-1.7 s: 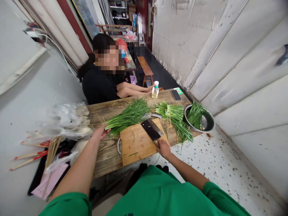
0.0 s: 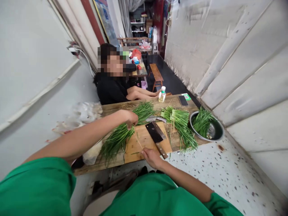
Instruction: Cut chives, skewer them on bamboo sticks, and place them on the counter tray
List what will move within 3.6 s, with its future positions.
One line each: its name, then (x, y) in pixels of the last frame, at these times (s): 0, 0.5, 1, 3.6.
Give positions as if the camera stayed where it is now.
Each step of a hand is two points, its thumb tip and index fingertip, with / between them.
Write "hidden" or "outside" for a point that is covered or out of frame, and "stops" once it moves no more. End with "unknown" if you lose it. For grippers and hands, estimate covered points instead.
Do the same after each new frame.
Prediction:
chives on a bamboo skewer: (119, 138) (145, 133) (134, 134) (91, 158)
left hand: (130, 128)/(133, 127) (155, 130)/(159, 128) (155, 140)/(154, 143) (87, 187)/(90, 180)
right hand: (143, 152)/(142, 155) (153, 151)/(151, 152) (155, 148)/(152, 150) (147, 144)/(149, 138)

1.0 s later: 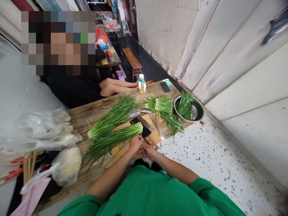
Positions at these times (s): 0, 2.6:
chives on a bamboo skewer: (116, 138) (52, 196)
left hand: (142, 138)/(142, 140) outside
right hand: (144, 146)/(141, 148) (134, 144)/(136, 137)

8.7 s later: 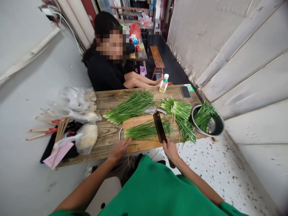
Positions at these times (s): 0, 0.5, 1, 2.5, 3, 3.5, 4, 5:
dark-bladed cleaver: (160, 128) hidden hidden hidden (145, 128) (145, 126) (169, 136) (195, 151)
chives on a bamboo skewer: (144, 130) (142, 128) (140, 128) (138, 128) (138, 128) (132, 130) (133, 129) (139, 128)
left hand: (127, 145)/(132, 138) (141, 133)/(139, 124) (141, 133)/(140, 125) (141, 133)/(141, 125) (140, 132)/(141, 125) (139, 133)/(140, 125) (148, 134)/(149, 119) (147, 118)/(146, 120)

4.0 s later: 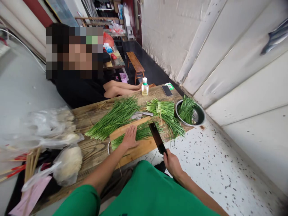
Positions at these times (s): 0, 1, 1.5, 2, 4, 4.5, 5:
dark-bladed cleaver: (158, 139) (185, 146) (208, 151) (225, 163) (189, 149) (202, 154) (213, 161)
chives on a bamboo skewer: (122, 141) (127, 139) (127, 139) hidden (124, 134) (159, 100) (176, 96)
bunch of chive leaf tips: (145, 131) (148, 126) (191, 102) (195, 102) hidden hidden hidden
left hand: (139, 142)/(136, 127) (133, 126)/(133, 128) (173, 102)/(168, 100) (192, 111)/(188, 111) (120, 155)/(120, 157) (155, 115)/(154, 118) (176, 104)/(175, 106)
right hand: (165, 154)/(164, 154) (191, 162)/(188, 160) (215, 167)/(209, 164) (231, 177)/(224, 176) (195, 162)/(192, 163) (207, 169)/(202, 167) (217, 176)/(214, 174)

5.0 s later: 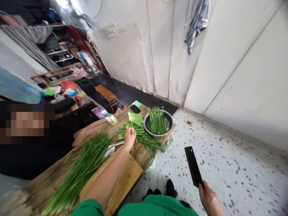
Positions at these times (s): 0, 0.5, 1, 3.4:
dark-bladed cleaver: (194, 167) (191, 165) (188, 167) (133, 188)
chives on a bamboo skewer: (135, 119) (134, 128) (134, 129) hidden
left hand: (134, 129)/(135, 131) (132, 136)/(132, 139) (130, 141)/(130, 145) outside
right hand: (200, 185)/(200, 183) (197, 184)/(197, 182) (194, 185)/(195, 184) (144, 205)/(147, 199)

